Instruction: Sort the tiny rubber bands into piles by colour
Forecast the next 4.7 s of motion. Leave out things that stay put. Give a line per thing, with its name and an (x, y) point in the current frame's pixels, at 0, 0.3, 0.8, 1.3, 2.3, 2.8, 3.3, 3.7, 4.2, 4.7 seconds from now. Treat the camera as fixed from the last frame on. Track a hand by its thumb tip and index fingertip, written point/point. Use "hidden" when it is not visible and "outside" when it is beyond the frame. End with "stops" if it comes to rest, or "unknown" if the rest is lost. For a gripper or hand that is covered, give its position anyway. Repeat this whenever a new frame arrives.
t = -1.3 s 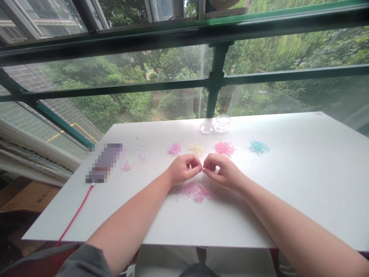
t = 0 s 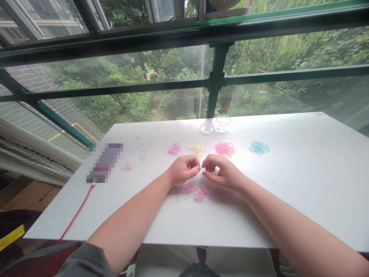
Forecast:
tiny pink rubber band: (201, 169) (202, 169) (202, 166) (205, 167) (195, 157) (202, 163) (204, 165) (203, 164) stops
left hand: (200, 169)/(198, 171) (201, 170)/(199, 171) (201, 166)/(197, 168) (202, 166)/(199, 169) (196, 156)/(194, 157) (201, 163)/(202, 162) (203, 166)/(204, 166) (203, 167)/(204, 166) (202, 164)/(202, 167) (200, 164)/(199, 171)
right hand: (206, 173)/(206, 171) (206, 171)/(206, 172) (207, 169)/(207, 171) (209, 167)/(209, 169) (209, 164)/(209, 166) (204, 170)/(205, 170) (204, 171)/(207, 171) (206, 165)/(208, 170) stops

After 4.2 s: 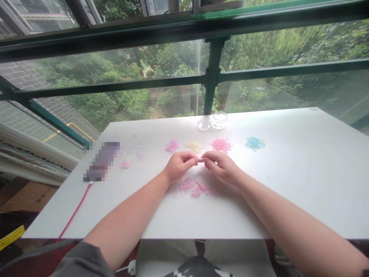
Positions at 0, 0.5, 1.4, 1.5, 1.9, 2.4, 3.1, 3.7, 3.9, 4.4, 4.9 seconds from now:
tiny pink rubber band: (198, 161) (198, 160) (199, 161) (198, 162) (199, 161) (201, 164) (202, 160) (203, 157) (207, 165) (202, 180) (202, 174)
left hand: (198, 161)/(199, 163) (197, 161)/(197, 167) (196, 163)/(196, 167) (196, 162)/(195, 165) (197, 163)/(191, 165) (198, 167)/(194, 168) (193, 167)/(186, 166) (193, 162)/(192, 164) (192, 159)/(193, 160) (192, 154)/(193, 155) (190, 156)/(192, 155)
right hand: (206, 161)/(202, 166) (205, 162)/(200, 164) (206, 161)/(201, 165) (206, 163)/(201, 166) (205, 162)/(203, 163) (207, 164)/(207, 165) (214, 161)/(217, 161) (215, 155)/(218, 156) (213, 167)/(211, 168) (208, 179)/(205, 181) (207, 173)/(207, 175)

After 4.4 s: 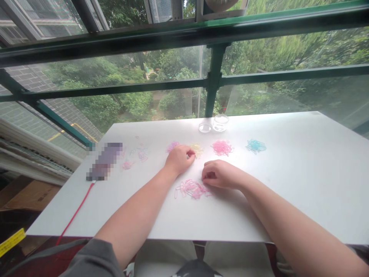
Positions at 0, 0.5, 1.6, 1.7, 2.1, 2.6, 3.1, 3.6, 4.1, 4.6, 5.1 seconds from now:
tiny pink rubber band: (203, 182) (203, 176) (204, 159) (203, 159) (202, 161) (202, 165) stops
left hand: (193, 156)/(194, 157) (191, 158)/(193, 157) (192, 163)/(198, 159) (193, 163)/(198, 159) (196, 163)/(198, 163) (199, 166)/(199, 168) (200, 167)/(198, 168) (202, 168)/(198, 168) (201, 168)/(199, 169) (200, 164)/(199, 165) (200, 165)/(198, 166)
right hand: (209, 181)/(206, 183) (208, 175)/(207, 177) (210, 163)/(210, 161) (210, 162)/(210, 161) (208, 162)/(209, 161) (207, 165)/(207, 164) stops

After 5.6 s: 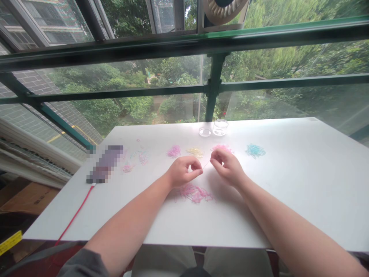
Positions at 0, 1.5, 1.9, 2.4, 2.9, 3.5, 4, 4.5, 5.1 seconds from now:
tiny pink rubber band: (206, 165) (207, 168) (201, 171) (200, 169) (200, 169) (202, 174) (203, 171) (202, 172) (202, 166)
left hand: (202, 171)/(200, 173) (205, 171)/(205, 170) (197, 172)/(197, 172) (196, 167)/(192, 168) (197, 171)/(197, 171) (200, 175)/(199, 173) (200, 175)/(198, 174) (201, 174)/(199, 173) (195, 168)/(193, 169)
right hand: (214, 162)/(215, 163) (207, 170)/(209, 172) (206, 170)/(207, 173) (207, 170)/(209, 173) (206, 169)/(207, 173) (204, 174)/(206, 180) (205, 173)/(210, 178) (204, 172)/(206, 178) (209, 166)/(210, 168)

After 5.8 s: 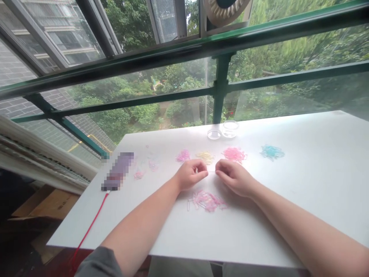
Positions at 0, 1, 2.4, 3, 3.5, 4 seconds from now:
tiny pink rubber band: (212, 172) (215, 170) (213, 165) (212, 173) (216, 169) (217, 167)
left hand: (208, 174)/(205, 175) (209, 174)/(205, 175) (204, 167)/(202, 168) (208, 175)/(207, 176) stops
right hand: (220, 172)/(222, 174) (224, 166)/(223, 170) (224, 166)/(224, 168) (218, 174)/(218, 177) (225, 164)/(224, 167) (226, 163)/(225, 165)

